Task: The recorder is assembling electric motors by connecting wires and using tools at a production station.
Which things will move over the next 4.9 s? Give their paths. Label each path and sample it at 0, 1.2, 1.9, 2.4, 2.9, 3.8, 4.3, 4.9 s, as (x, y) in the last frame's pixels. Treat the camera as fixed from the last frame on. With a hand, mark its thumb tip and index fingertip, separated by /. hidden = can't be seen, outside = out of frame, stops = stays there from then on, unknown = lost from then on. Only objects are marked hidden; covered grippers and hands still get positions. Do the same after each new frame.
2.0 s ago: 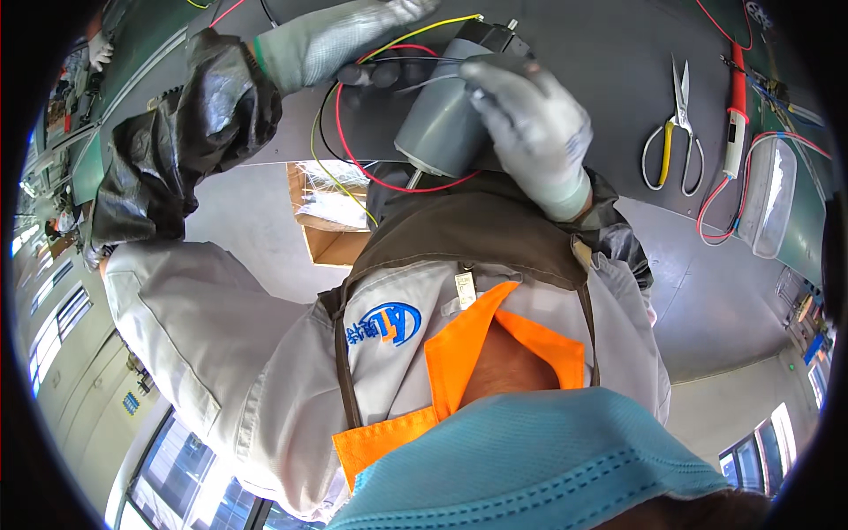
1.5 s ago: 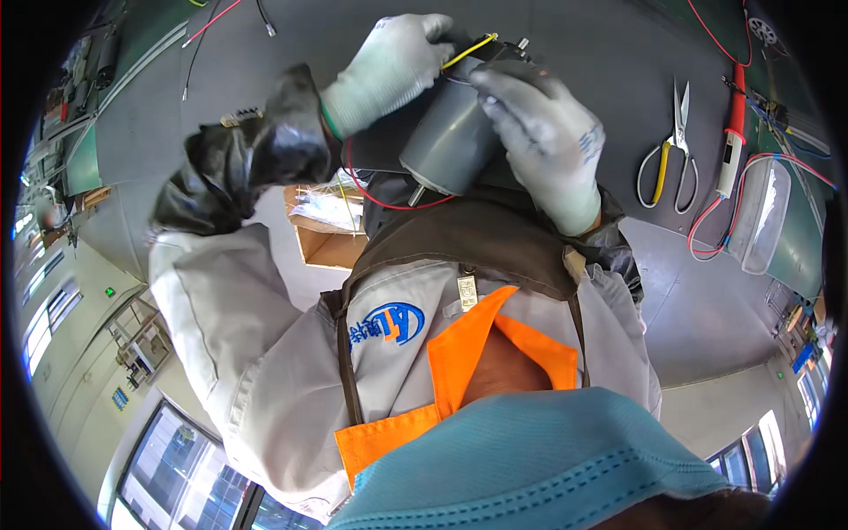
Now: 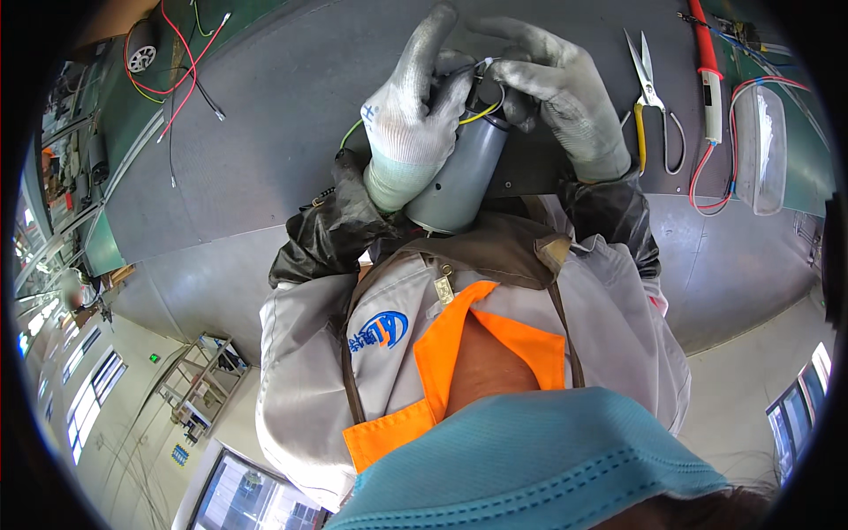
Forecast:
grey cylindrical motor with wires: (460, 166) (472, 162) (475, 167) (478, 166) (478, 175) (497, 158) stops
scissors with yellow handle: (649, 101) (649, 101) (649, 101) (649, 101) (649, 101) (679, 152) (590, 136) (638, 78)
white zip tie: (486, 65) (503, 57) (503, 54) (500, 79) (403, 13) (541, 57) (550, 60) hidden
left hand: (461, 78)/(431, 13) (468, 102)/(466, 92) (478, 109)/(474, 91) (490, 109)/(483, 99) (469, 150)/(476, 119) (509, 34)/(544, 21) (571, 6)/(575, 17) (452, 166)/(440, 100)
right hand: (508, 55)/(490, 24) (533, 32)/(536, 37) (483, 86)/(476, 73) (515, 25)/(478, 22) (422, 33)/(409, 40) (656, 184)/(667, 137) (581, 169)/(595, 117) (556, 150)/(547, 157)

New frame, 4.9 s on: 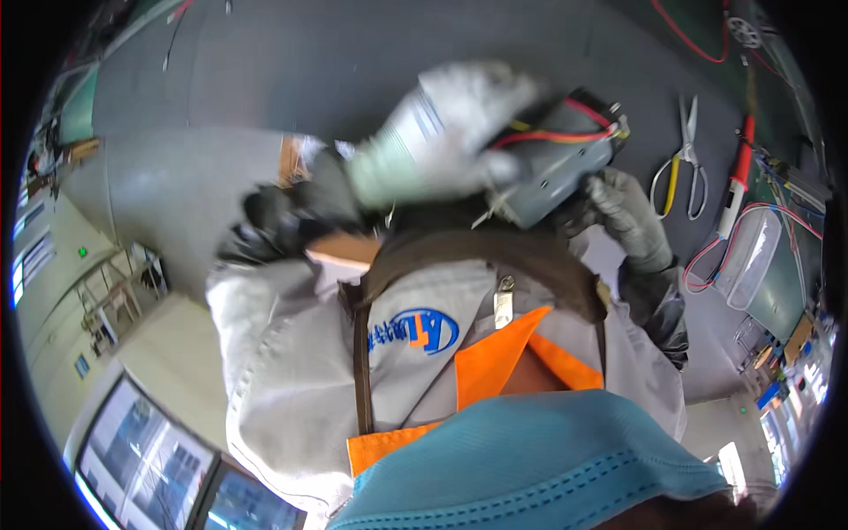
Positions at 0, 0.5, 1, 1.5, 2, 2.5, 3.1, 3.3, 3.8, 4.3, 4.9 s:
grey cylindrical motor with wires: (556, 159) outside outside stops
red and white test probe: (741, 172) (741, 172) (741, 172) (741, 172) (741, 172) (741, 172) (682, 47) outside (659, 3) (744, 175) (744, 175)
blue test lead with clip: (805, 206) (805, 206) (768, 204) (680, 205) (684, 229) (701, 205) (688, 200) (689, 205) (676, 202) (676, 206) (802, 227)
left hand: (499, 152)/(524, 83) outside (374, 91)/(399, 71) (503, 76)/(530, 81) (555, 37)/(581, 52) (554, 53)/(588, 63) (523, 84)/(561, 79) (515, 84)/(556, 85) (511, 82)/(553, 85) (536, 79)/(557, 91) (175, 93)/(195, 37)
right hand: (598, 182)/(580, 184) outside (770, 206)/(772, 197) (577, 133)/(564, 105) (611, 121)/(619, 70) (600, 121)/(609, 69) (694, 77)/(698, 58) outside (680, 39)/(678, 20) (587, 193)/(584, 152) outside

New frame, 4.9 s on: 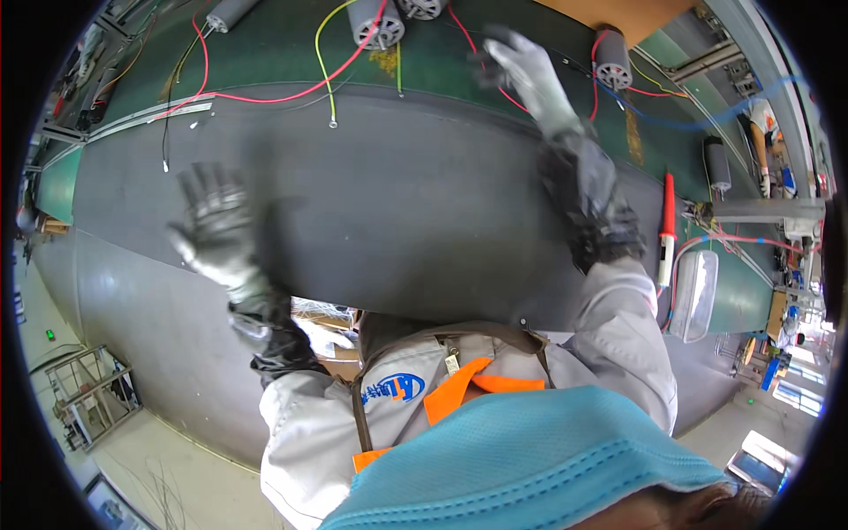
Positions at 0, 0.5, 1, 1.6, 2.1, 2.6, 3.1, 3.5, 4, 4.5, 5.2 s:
grey cylindrical motor with wires: (421, 7) outside outside (491, 109) (477, 229) (449, 253) (427, 238) (440, 255) (446, 267) (466, 293) (470, 296)
white zip tie: hidden hidden hidden hidden hidden hidden hidden hidden hidden (472, 300) (503, 250)
left hand: (171, 227)/(190, 173) (327, 145)/(357, 134) (343, 143)/(377, 134) (427, 128)/(437, 112) (318, 275)/(338, 253) (403, 224)/(421, 244) (444, 181)/(405, 200) (457, 191)/(421, 206) (463, 215)/(433, 223) (468, 256)/(426, 261) (477, 241)/(471, 232)
right hand: (487, 44)/(482, 39) (405, 8)/outside (423, 12)/outside (532, 154)/(525, 133) (505, 285)/(520, 234) (449, 369)/(442, 353) (375, 367)/(365, 357) (711, 268)/(709, 271) (724, 281)/(726, 265) (534, 303)/(528, 278) (526, 242)/(526, 208)

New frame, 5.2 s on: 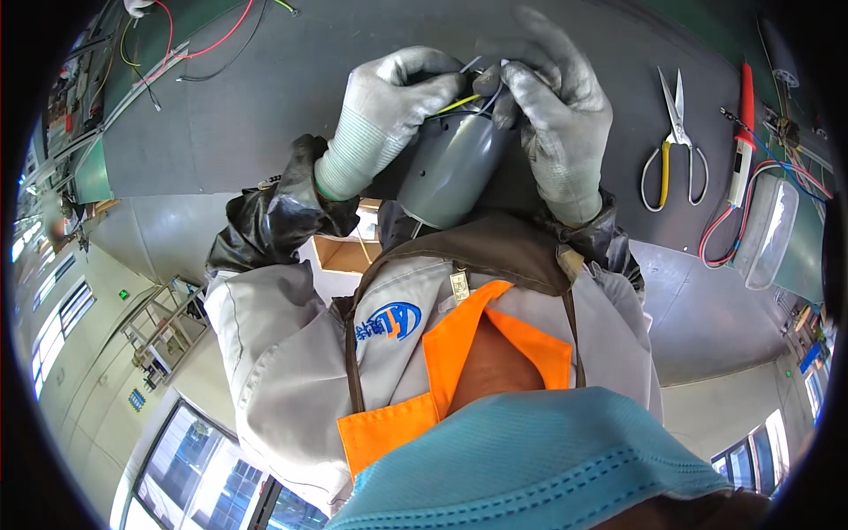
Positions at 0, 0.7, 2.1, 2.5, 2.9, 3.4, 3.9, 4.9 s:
grey cylindrical motor with wires: (457, 159) (466, 171) (475, 169) (466, 165) (466, 165) (466, 165) (457, 130) hidden
scissors with yellow handle: (677, 136) (677, 136) (677, 136) (664, 191) (653, 186) (606, 122) (689, 132) (689, 132)
blue test lead with clip: (784, 164) (784, 164) (784, 164) (784, 164) (784, 164) (784, 164) (784, 164) (680, 180)
white zip tie: (493, 90) (515, 103) (558, 77) (527, 55) (508, 48) (425, 53) hidden hidden
left hand: (455, 82)/(452, 74) (496, 91)/(499, 77) (465, 130)/(481, 101) (540, 56)/(532, 61) outside/(527, 22) outside/(434, 9) (457, 162)/(434, 83) (444, 206)/(458, 205)
right hand: (516, 72)/(511, 25) (520, 89)/(511, 71) (575, 32)/(574, 22) (645, 241)/(673, 214) (627, 209)/(640, 151) (591, 155)/(616, 96) (478, 120)/(486, 127) (565, 152)/(555, 139)

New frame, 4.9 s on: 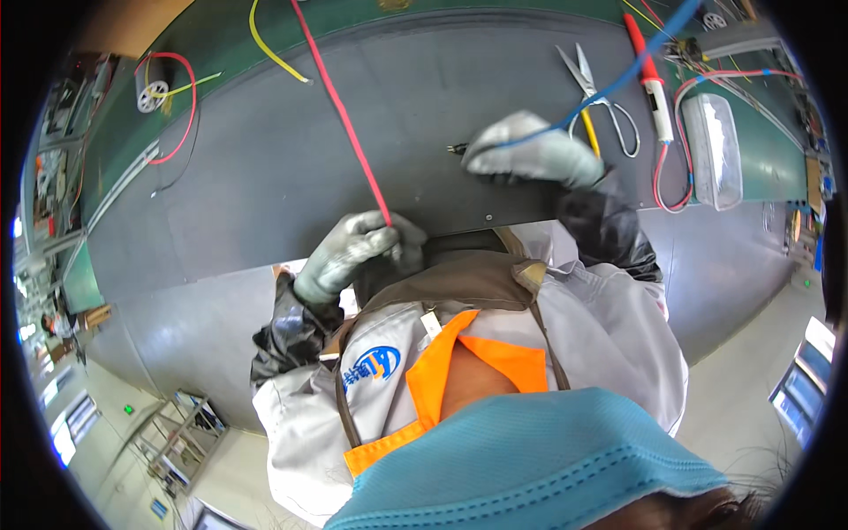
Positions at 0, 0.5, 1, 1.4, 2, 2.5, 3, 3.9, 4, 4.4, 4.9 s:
grey cylindrical motor with wires: hidden hidden hidden hidden hidden hidden outside outside outside outside (404, 120)
red and white test probe: (651, 79) (651, 79) (651, 79) (651, 79) (648, 57) outside outside (648, 65) stops
blue test lead with clip: (570, 119) (548, 209) (531, 238) (538, 228) (539, 85) (564, 104) (538, 98) outside stops
left hand: (397, 230)/(413, 234) (388, 85)/(422, 90) (405, 82)/(430, 88) (405, 87)/(426, 93) (375, 95)/(404, 87) (391, 102)/(413, 92) (372, 94)/(396, 84) (200, 177)/(165, 187) (219, 157)/(179, 152) (301, 91)/(289, 64) (384, 124)/(365, 76)
right hand: (485, 155)/(477, 150) (466, 142)/(471, 80) (455, 139)/(459, 87) (454, 140)/(454, 90) (608, 89)/(625, 60) outside outside (455, 16)/outside (394, 6)/outside outside (455, 187)/(475, 133)

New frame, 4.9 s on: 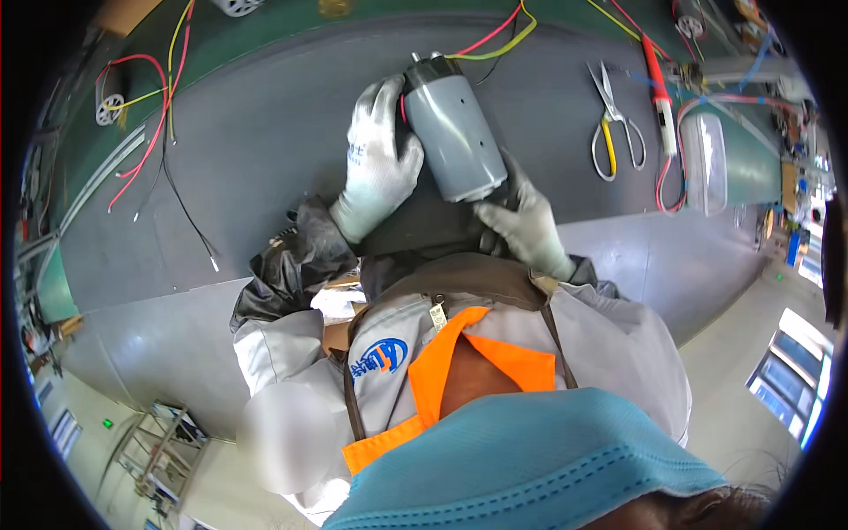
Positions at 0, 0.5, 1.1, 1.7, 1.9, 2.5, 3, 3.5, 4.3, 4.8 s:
grey cylindrical motor with wires: (452, 130) (465, 146) (465, 146) (465, 146) (465, 146) (465, 146) (465, 146) (447, 139) (466, 93) (463, 100)
left hand: (408, 128)/(395, 73) (317, 88)/(348, 56) (286, 149)/(298, 109) (283, 130)/(270, 125) (283, 127)/(271, 120) (305, 152)/(289, 150) (288, 205)/(276, 182) (490, 90)/(479, 58) (477, 40)/(471, 34) (482, 52)/(482, 54)
right hand: (481, 200)/(496, 144) (522, 200)/(529, 147) outside (528, 102)/(494, 67) outside outside (475, 77)/(459, 57) outside outside outside

